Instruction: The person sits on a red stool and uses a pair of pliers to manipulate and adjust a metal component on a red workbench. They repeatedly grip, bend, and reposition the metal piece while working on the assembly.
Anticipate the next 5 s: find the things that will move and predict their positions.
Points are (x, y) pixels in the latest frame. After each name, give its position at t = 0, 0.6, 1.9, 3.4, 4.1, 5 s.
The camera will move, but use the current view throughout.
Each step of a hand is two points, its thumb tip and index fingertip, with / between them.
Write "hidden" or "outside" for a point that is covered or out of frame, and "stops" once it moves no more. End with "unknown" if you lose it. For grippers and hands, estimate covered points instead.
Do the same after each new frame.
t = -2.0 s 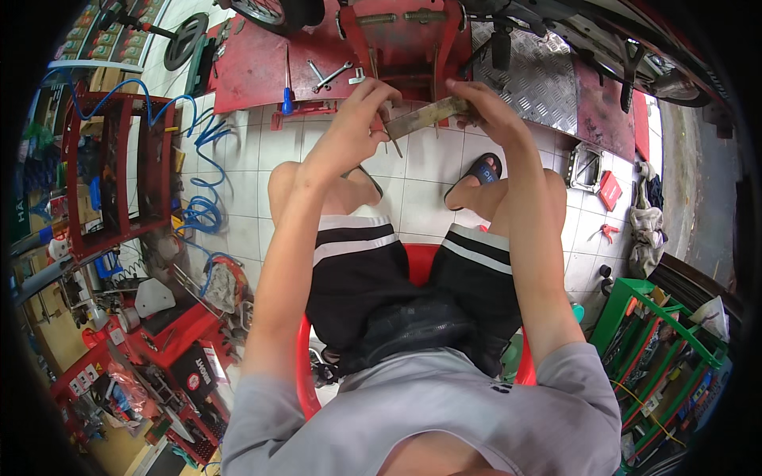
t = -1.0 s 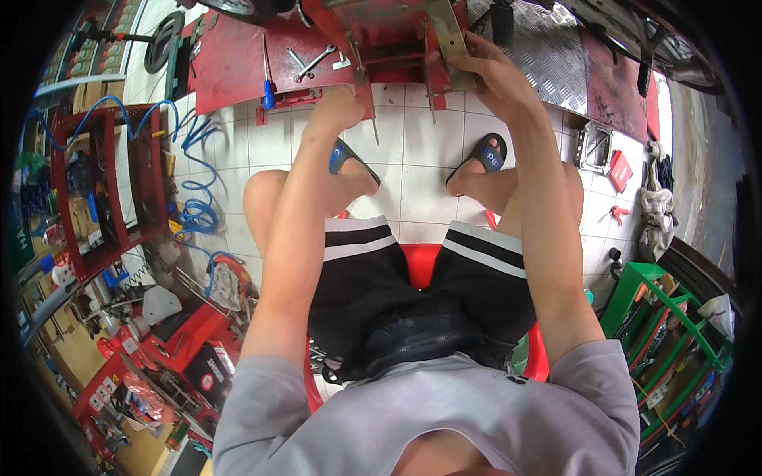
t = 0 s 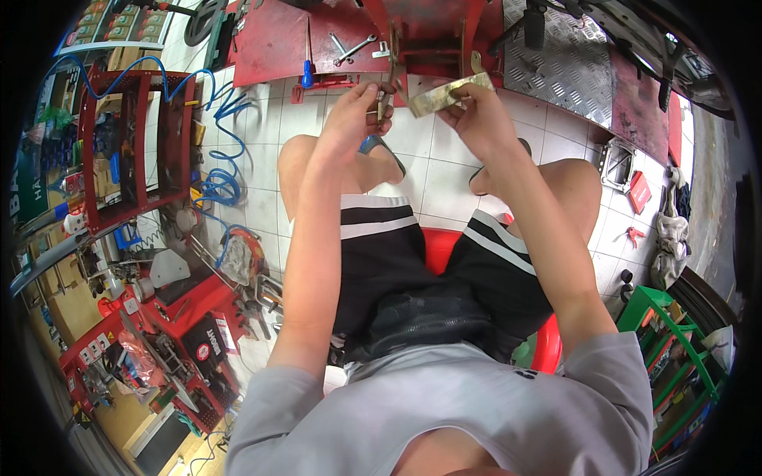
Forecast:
U-shaped metal bracket: (450, 94) (436, 138) (451, 72) (426, 108) (399, 125) (444, 125)
long flat metal lever arm: (388, 81) (388, 90) (396, 74) (400, 92) (397, 90) (396, 78)
left hand: (376, 86)/(390, 88) (378, 83)/(390, 87) (385, 71)/(403, 78) (392, 77)/(405, 78) (393, 88)/(390, 90) (377, 100)/(376, 91)
right hand: (460, 88)/(453, 84) (435, 140)/(432, 122) (461, 74)/(445, 54) (420, 102)/(426, 100) (402, 129)/(420, 125) (377, 133)/(379, 126)

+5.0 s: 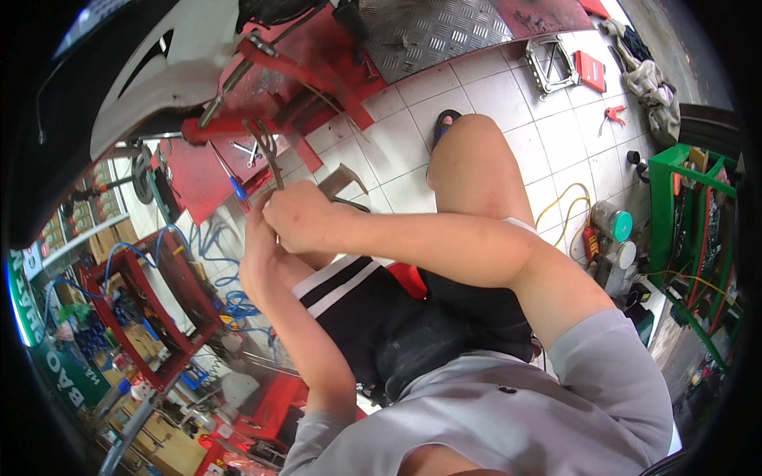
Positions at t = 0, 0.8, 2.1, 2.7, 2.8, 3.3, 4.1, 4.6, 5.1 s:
U-shaped metal bracket: (337, 181) (316, 204) (310, 206) (351, 183) (355, 181) (322, 203) (326, 209) (321, 212) (319, 211)
long flat metal lever arm: (275, 173) (250, 136) (245, 143) (281, 188) (290, 199) (293, 196) (294, 191) (294, 198) (294, 198)
small metal bolt: hidden hidden hidden (245, 219) (270, 225) (306, 215) hidden hidden (300, 216)
left hand: (275, 200)/(274, 189) (404, 70)/(405, 60) (397, 70)/(392, 64) (256, 209)/(255, 206) (277, 221)/(276, 217) (297, 211)/(295, 208) (304, 212)/(297, 214) (313, 224)/(300, 224) (300, 218)/(300, 220)
right hand: (288, 230)/(287, 223) (249, 253)/(243, 236) (256, 268)/(254, 264) (303, 225)/(310, 218) (305, 223)/(317, 212) (313, 220)/(326, 206) (328, 220)/(322, 209) (325, 217)/(322, 211) (323, 214)/(324, 210)

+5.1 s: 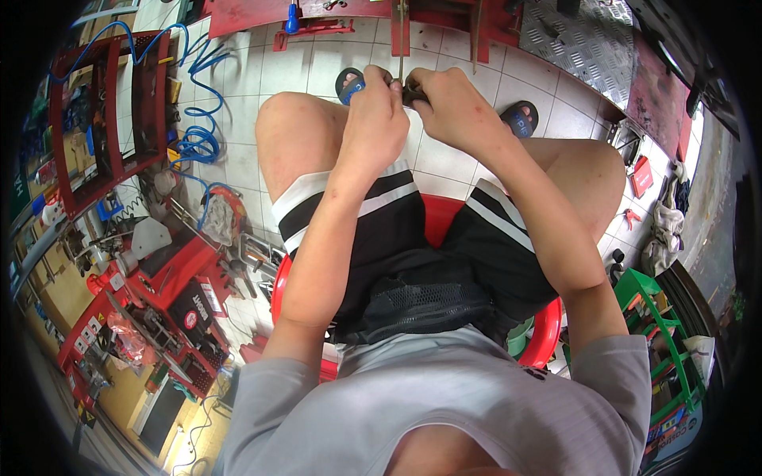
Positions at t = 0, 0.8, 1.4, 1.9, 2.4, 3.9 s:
U-shaped metal bracket: (414, 94) (405, 100) (409, 105) (405, 101) hidden (440, 94)
long flat metal lever arm: (401, 62) (398, 45) (399, 47) (401, 41) (402, 33) (407, 64)
left hand: (396, 86)/(388, 87) (390, 85)/(389, 86) (393, 85)/(387, 84) (400, 96)/(385, 84) (410, 100)/(395, 91) (406, 101)/(398, 94)
right hand: (418, 101)/(419, 97) (408, 99)/(407, 77) (402, 79)/(404, 77) (405, 81)/(408, 71) (398, 86)/(398, 72) (455, 99)/(456, 77)

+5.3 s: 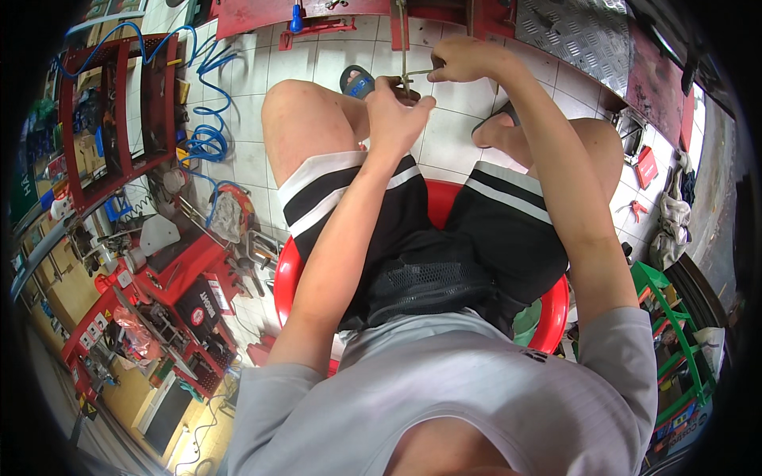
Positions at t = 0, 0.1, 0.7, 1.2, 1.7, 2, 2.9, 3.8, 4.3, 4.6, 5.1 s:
U-shaped metal bracket: (426, 73) (425, 73) (418, 88) (447, 95) (446, 95) (444, 95) (431, 94) (423, 93) stops
left hand: (419, 93)/(406, 89) (403, 76)/(406, 80) (401, 78)/(395, 87) stops
right hand: (431, 81)/(443, 69) (430, 85)/(440, 69) (439, 85)/(424, 81) (435, 78)/(422, 73) (424, 79)/(418, 72) (416, 78)/(417, 71) stops

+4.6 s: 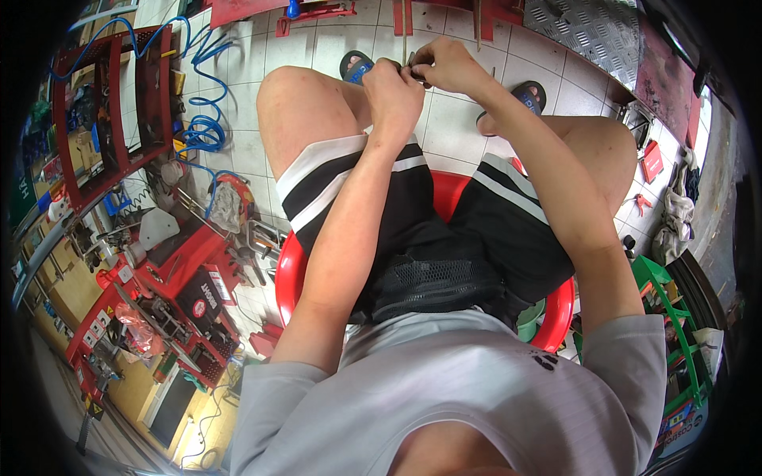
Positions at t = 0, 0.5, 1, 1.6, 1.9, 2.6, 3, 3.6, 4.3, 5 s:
U-shaped metal bracket: (426, 82) (427, 82) (428, 83) (428, 81) (429, 80) (443, 81) (445, 80) (439, 79) stops

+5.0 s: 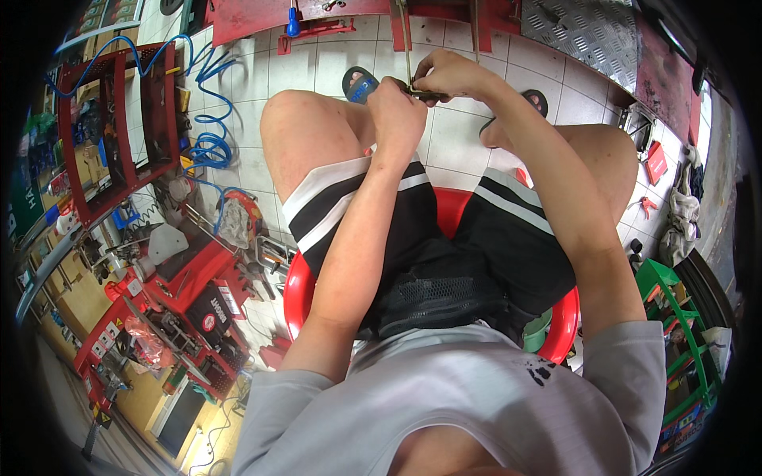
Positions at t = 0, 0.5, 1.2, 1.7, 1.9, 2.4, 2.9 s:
U-shaped metal bracket: (437, 96) (433, 96) (428, 98) (424, 98) (479, 86) (480, 84) (475, 87)
long flat metal lever arm: (407, 59) (407, 60) (407, 61) (406, 55) (401, 56) (404, 9) (403, 29)
left hand: (404, 93)/(404, 93) (405, 92)/(405, 92) (405, 93)/(405, 93) (406, 95)/(405, 92) (407, 97)/(402, 96) (452, 37)/(453, 23) (492, 68)/(471, 75)
right hand: (417, 85)/(420, 89) (418, 88)/(419, 90) (416, 88)/(418, 91) (414, 87)/(419, 93) (407, 93)/(412, 93) (416, 97)/(416, 86) (409, 113)/(403, 79)

